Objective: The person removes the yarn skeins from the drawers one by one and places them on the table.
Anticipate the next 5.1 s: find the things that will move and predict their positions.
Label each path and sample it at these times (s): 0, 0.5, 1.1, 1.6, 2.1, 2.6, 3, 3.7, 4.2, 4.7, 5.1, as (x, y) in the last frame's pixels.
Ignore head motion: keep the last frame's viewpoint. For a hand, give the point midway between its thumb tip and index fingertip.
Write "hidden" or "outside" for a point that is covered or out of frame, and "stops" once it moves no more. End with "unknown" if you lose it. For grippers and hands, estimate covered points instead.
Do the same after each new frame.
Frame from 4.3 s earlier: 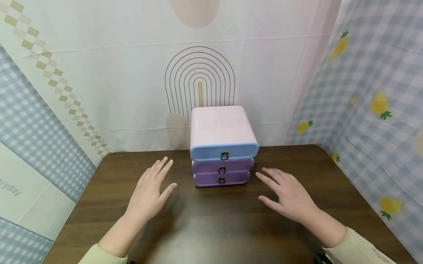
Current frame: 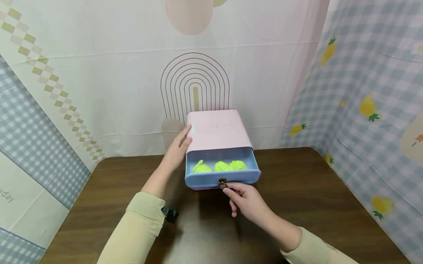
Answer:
right hand: (224, 189) (224, 196) (227, 200) (240, 195) (253, 176) (250, 166) (240, 171) (240, 175) (241, 175) (241, 169) (245, 160)

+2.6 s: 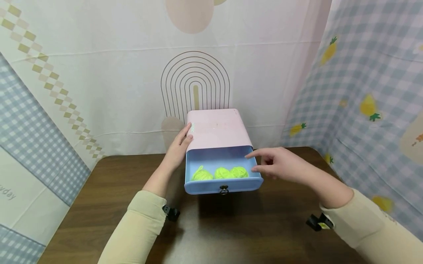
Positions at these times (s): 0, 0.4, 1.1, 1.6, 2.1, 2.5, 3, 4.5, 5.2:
long neon green yarn skein: (231, 173) (231, 173) (231, 173) (231, 172) (234, 170) (236, 163) (254, 144) (276, 173) (275, 174)
right hand: (250, 165) (240, 171) (239, 175) (241, 175) (241, 169) (245, 160) (263, 146) (282, 173) (285, 169)

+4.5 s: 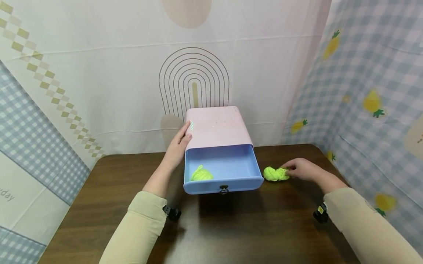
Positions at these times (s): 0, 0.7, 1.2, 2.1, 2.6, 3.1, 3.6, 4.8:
small neon green yarn skein: (202, 175) (202, 175) (202, 175) (202, 175) (202, 175) (202, 175) (201, 176) (201, 165)
right hand: (284, 171) (286, 168) (282, 154) (240, 156) (222, 164) (207, 173) (204, 177) (204, 167)

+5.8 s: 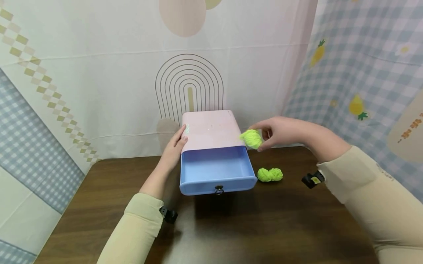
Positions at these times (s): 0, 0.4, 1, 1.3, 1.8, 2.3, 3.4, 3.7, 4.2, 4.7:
small neon green yarn skein: (252, 139) (273, 150) (289, 167) (288, 172) stops
right hand: (253, 141) (273, 153) (290, 170) (289, 174) (289, 172) (287, 168) (266, 197) (248, 202) (230, 202) (221, 201)

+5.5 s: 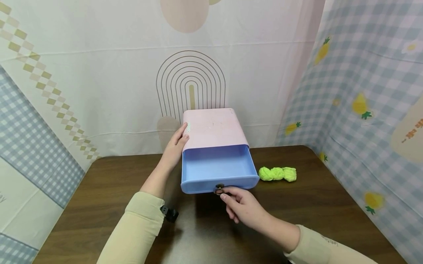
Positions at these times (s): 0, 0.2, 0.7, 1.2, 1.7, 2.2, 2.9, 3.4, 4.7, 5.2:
blue drawer with ring pull: (220, 184) (220, 183) (219, 170) (216, 152) stops
purple drawer with ring pull: hidden hidden hidden (214, 168) (214, 168) (214, 168) (214, 168) (214, 168) (220, 191) (220, 195)
right hand: (220, 195) (219, 193) (219, 181) (216, 162) (221, 168) (226, 173) (219, 177) (215, 175) (221, 199) (223, 204)

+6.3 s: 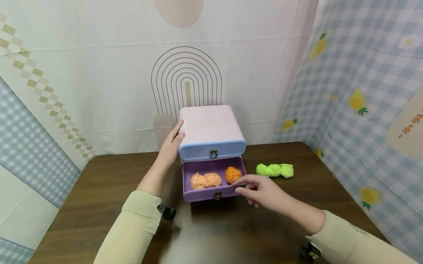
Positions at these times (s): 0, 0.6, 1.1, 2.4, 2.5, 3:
right hand: (236, 188) (237, 170) (234, 172) (234, 175) (234, 175) (237, 170)

